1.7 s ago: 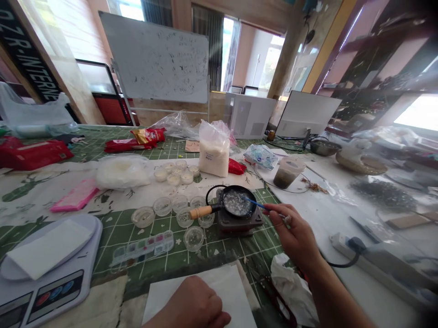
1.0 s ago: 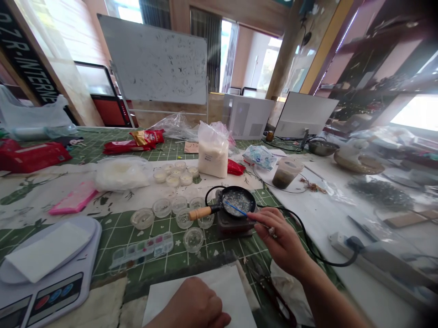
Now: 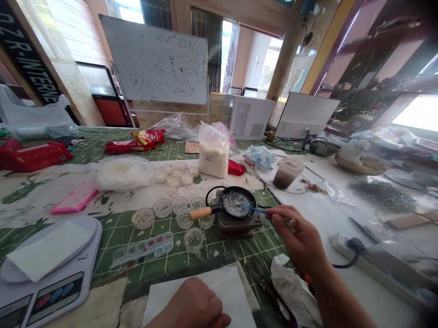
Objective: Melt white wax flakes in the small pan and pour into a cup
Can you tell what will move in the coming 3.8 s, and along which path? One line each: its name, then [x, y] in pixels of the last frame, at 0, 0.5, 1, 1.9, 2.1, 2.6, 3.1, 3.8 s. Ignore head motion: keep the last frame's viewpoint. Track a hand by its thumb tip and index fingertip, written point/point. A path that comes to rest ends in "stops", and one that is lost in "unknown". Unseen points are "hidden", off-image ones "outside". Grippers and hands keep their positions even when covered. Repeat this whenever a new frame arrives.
blue stirring stick: [266, 212] [247, 217] [264, 207] [270, 208] [259, 214] [255, 221] [266, 215] [251, 217]

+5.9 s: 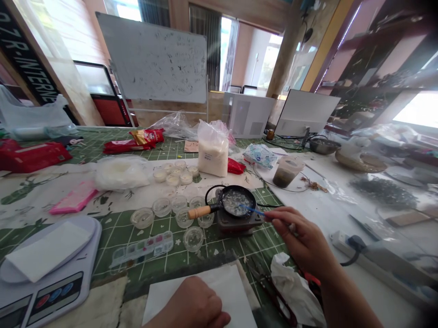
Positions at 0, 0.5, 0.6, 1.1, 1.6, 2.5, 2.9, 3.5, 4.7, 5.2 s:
blue stirring stick: [264, 215] [261, 215] [267, 207] [254, 215] [253, 213] [263, 207] [251, 216] [251, 212] [268, 213] [271, 207]
right hand: [275, 223]/[265, 216] [274, 217]/[265, 215] [272, 215]/[264, 210] [268, 217]/[258, 212] [268, 216]/[260, 210] [272, 214]/[263, 208] [267, 216]/[260, 211] [265, 217]/[257, 208] [280, 212]/[272, 211] [277, 212]/[271, 209]

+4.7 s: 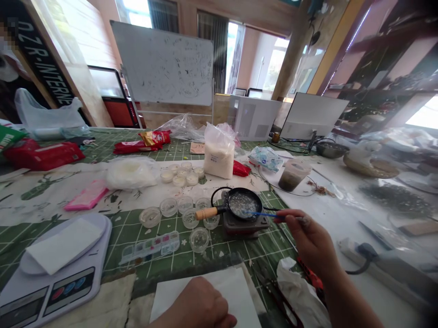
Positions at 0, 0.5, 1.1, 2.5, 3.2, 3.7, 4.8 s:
blue stirring stick: [276, 216] [279, 210] [275, 209] [275, 217] [264, 216] [276, 208] [273, 210]
right hand: [288, 215]/[280, 213] [285, 215]/[279, 212] [282, 216]/[275, 212] [284, 213]/[277, 213] [276, 214]/[269, 211] [281, 211]/[275, 208] [273, 217]/[266, 210]

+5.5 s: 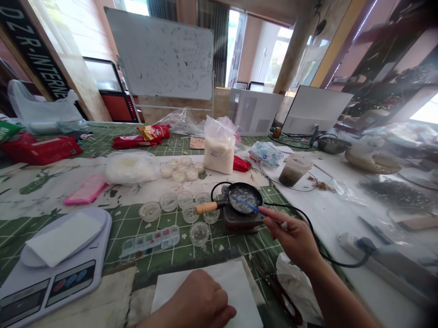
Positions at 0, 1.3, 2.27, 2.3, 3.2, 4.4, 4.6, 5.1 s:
blue stirring stick: [259, 210] [275, 205] [279, 210] [281, 210] [261, 212] [254, 212] [264, 206] [273, 203]
right hand: [269, 214]/[263, 204] [273, 217]/[267, 207] [283, 220]/[275, 213] [284, 220]/[276, 214] [274, 215]/[266, 207] [268, 217]/[260, 205] [269, 215]/[263, 203] [274, 212]/[266, 204]

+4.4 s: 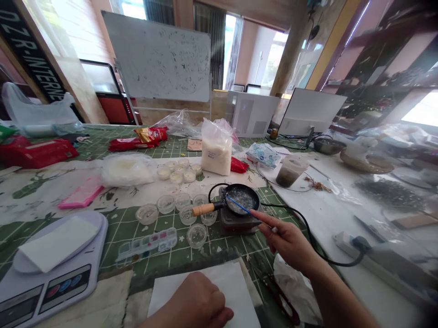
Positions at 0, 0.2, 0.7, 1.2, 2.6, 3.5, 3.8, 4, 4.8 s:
blue stirring stick: [250, 213] [260, 207] [270, 204] [267, 211] [268, 213] [269, 204] [272, 203] [256, 212] [266, 216]
right hand: [264, 219]/[257, 207] [266, 216]/[259, 204] [271, 213]/[263, 205] [274, 214]/[266, 208] [277, 215]/[269, 211] [270, 214]/[263, 205] [271, 212]/[264, 203] [268, 217]/[259, 207] [279, 212]/[272, 211]

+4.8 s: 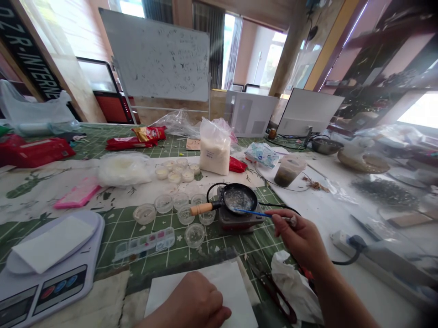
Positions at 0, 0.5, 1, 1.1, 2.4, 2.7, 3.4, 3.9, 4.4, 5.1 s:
blue stirring stick: [264, 215] [268, 208] [270, 203] [262, 209] [265, 209] [265, 209] [278, 204] [277, 205] [267, 206] [272, 206]
right hand: [276, 211]/[270, 211] [274, 211]/[268, 209] [271, 211]/[265, 206] [268, 214]/[261, 206] [271, 215]/[265, 211] [271, 212]/[266, 211] [288, 197]/[290, 215] [292, 196]/[286, 204] [284, 201]/[279, 202] [290, 199]/[287, 202]

